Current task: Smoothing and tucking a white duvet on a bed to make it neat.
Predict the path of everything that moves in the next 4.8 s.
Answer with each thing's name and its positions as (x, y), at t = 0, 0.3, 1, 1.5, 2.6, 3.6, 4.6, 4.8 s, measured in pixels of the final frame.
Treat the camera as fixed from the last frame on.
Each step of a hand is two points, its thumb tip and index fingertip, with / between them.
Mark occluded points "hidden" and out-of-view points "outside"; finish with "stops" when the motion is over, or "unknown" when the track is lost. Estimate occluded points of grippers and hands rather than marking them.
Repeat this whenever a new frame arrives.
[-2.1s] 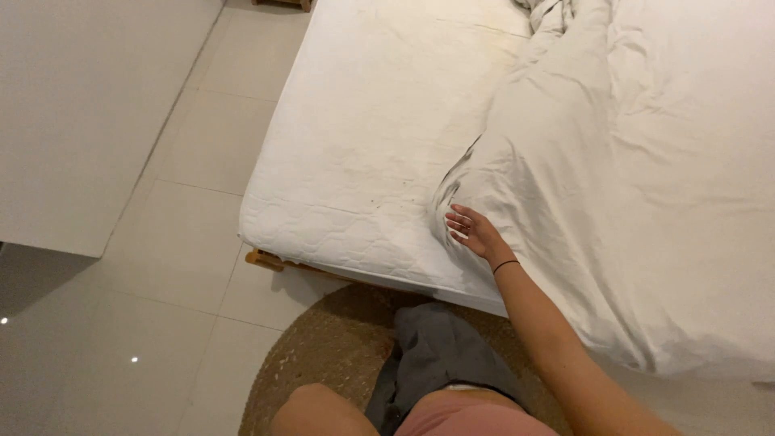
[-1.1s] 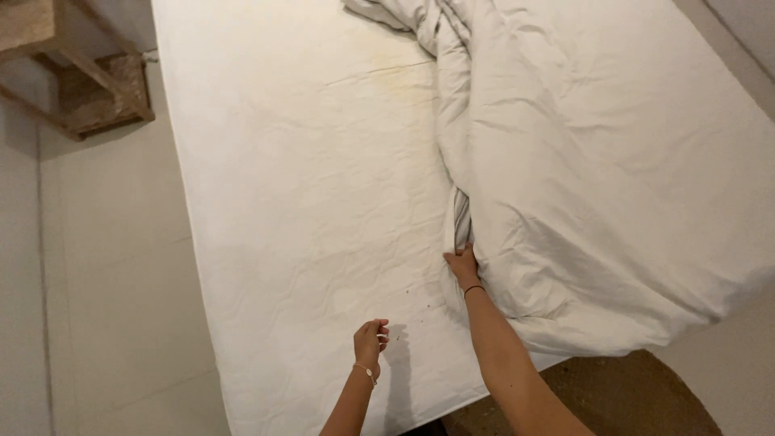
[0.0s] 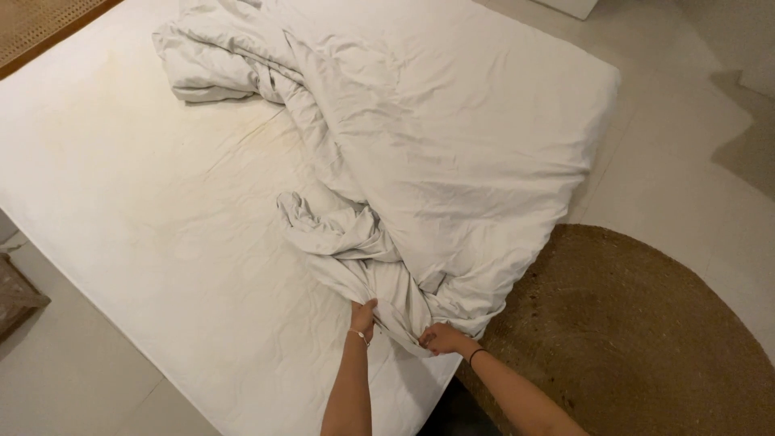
white duvet: (418, 139) (416, 146) (435, 170) (449, 208) (406, 235) (383, 163) (309, 206) (287, 221)
left hand: (376, 297)/(364, 287) (380, 307)/(365, 299) (399, 391)/(376, 371) outside outside (231, 341)/(238, 342) (188, 324)/(198, 317) (162, 351)/(174, 349)
right hand: (430, 349)/(418, 343) (429, 335)/(422, 332) (390, 384)/(407, 359) outside/(374, 435) outside (334, 295)/(365, 280) (267, 361)/(287, 355) (254, 388)/(264, 374)

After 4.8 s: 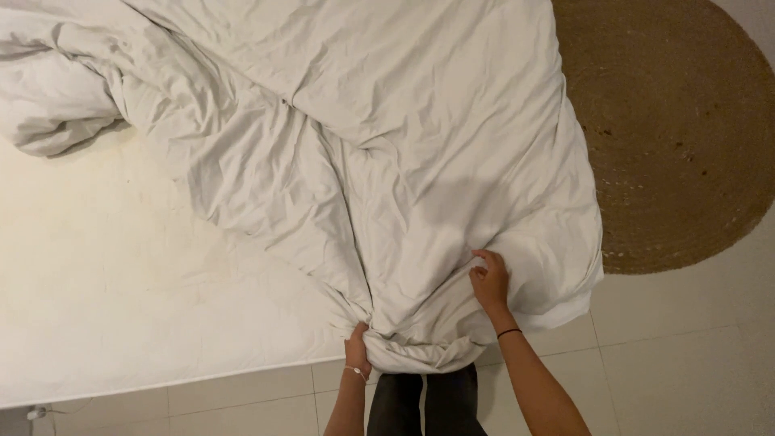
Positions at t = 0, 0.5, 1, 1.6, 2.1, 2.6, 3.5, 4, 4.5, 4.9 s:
white duvet: (369, 109) (380, 145) (450, 219) (424, 218) (408, 217) (393, 187) (376, 120) (376, 120) (343, 86) (346, 78)
left hand: (368, 324)/(370, 318) (392, 362)/(394, 355) (426, 392)/(419, 380) (421, 390)/(405, 391) (402, 417)/(369, 418) (475, 323)/(454, 299) (462, 230)/(449, 212) (460, 217)/(449, 196) (460, 210)/(452, 189) (439, 138)/(426, 120)
right hand: (479, 268)/(476, 250) (539, 295)/(529, 292) (616, 368)/(637, 377) (581, 316)/(599, 295) (485, 367)/(471, 356) (590, 258)/(607, 256) (468, 224)/(459, 207) (494, 162)/(496, 139) (579, 132)/(579, 147) (463, 121)/(457, 102)

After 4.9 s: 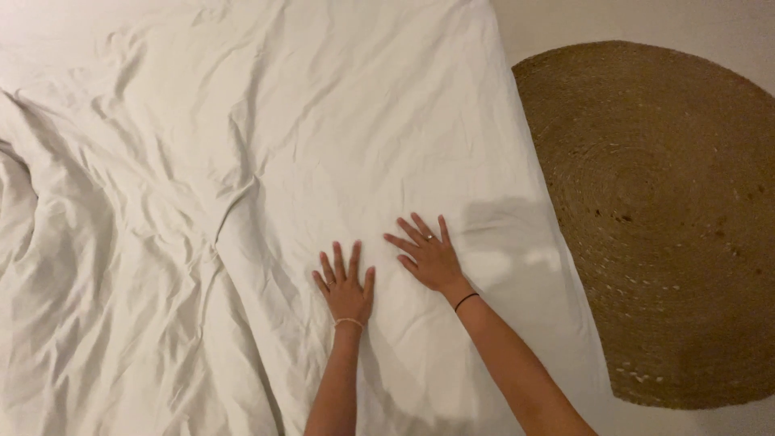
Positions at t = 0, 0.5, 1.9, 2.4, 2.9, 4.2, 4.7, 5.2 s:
white duvet: (279, 194) (279, 194) (279, 194) (279, 194) (279, 194) (331, 361) (336, 350) (288, 354)
left hand: (375, 274)/(359, 250) (405, 325)/(392, 293) (373, 214)/(361, 187) (389, 234)/(370, 210) (458, 416)/(445, 376) outside outside outside
right hand: (407, 251)/(399, 228) (529, 250)/(561, 253) (485, 112)/(509, 105) (524, 203)/(533, 195) (516, 346)/(519, 318) outside outside outside

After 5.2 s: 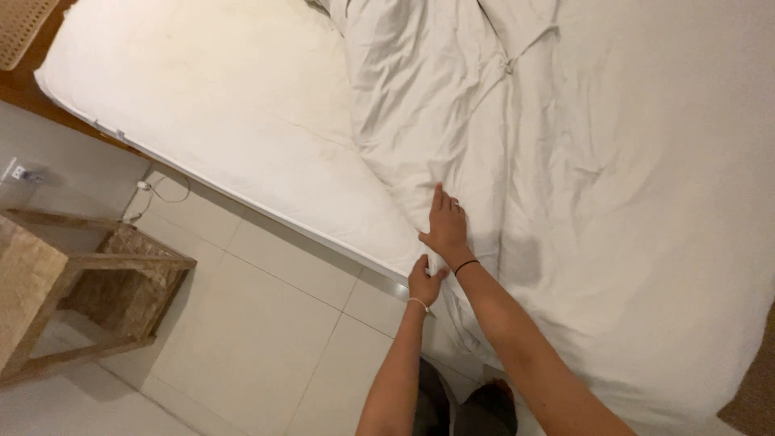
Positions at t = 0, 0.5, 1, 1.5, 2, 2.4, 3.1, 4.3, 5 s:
white duvet: (557, 157) (533, 98) (524, 37) outside outside outside outside outside outside
left hand: (446, 268)/(435, 264) (347, 122)/(328, 151) (351, 146)/(341, 151) outside (375, 16)/outside outside outside (322, 33)/(329, 45) outside
right hand: (420, 233)/(437, 190) (389, 200)/(391, 186) (524, 108)/(547, 99) (477, 69)/(477, 49) (437, 16)/(450, 1) outside outside (317, 13)/(319, 30) outside

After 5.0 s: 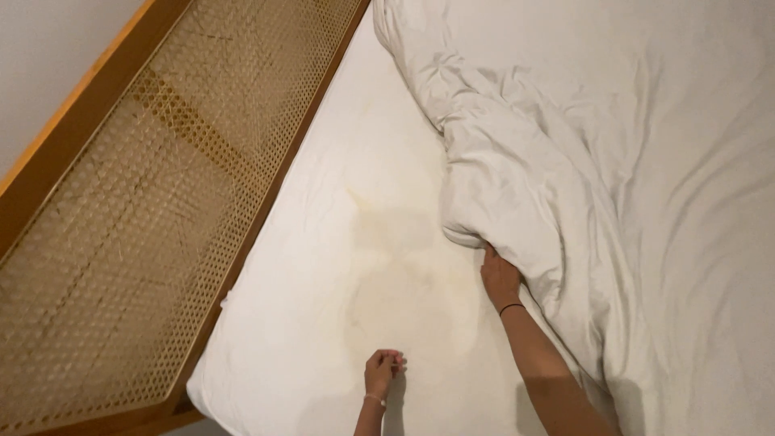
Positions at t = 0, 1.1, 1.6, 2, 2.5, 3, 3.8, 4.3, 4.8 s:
white duvet: (612, 176) (697, 240) (658, 250) (575, 296) (490, 302) (457, 261) (452, 186) (441, 136) (437, 112)
left hand: (391, 358)/(400, 356) (417, 324)/(428, 324) (410, 414)/(409, 408) (251, 333)/(287, 343) (210, 283)/(218, 277) (200, 317)/(200, 309) (257, 252)/(251, 241) (283, 163)/(284, 168) (277, 168)/(278, 172)
right hand: (489, 265)/(493, 247) (474, 354)/(479, 363) (407, 410)/(453, 375) (317, 409)/(322, 399) outside/(257, 397) (267, 428)/(272, 409) (376, 252)/(385, 238) (377, 181)/(390, 171) (385, 147)/(405, 140)

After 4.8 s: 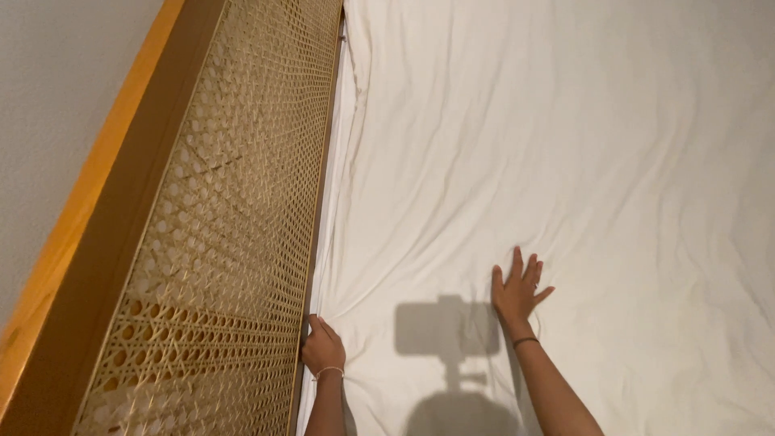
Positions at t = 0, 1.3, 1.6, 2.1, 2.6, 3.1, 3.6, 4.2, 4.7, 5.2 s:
white duvet: (551, 206) (550, 336) (563, 303) (577, 267) (533, 270) (608, 393) outside outside outside outside
right hand: (498, 268)/(518, 251) (391, 214)/(404, 213) (442, 230)/(463, 217) (504, 249)/(528, 238) (435, 319)/(429, 297) outside outside outside outside outside

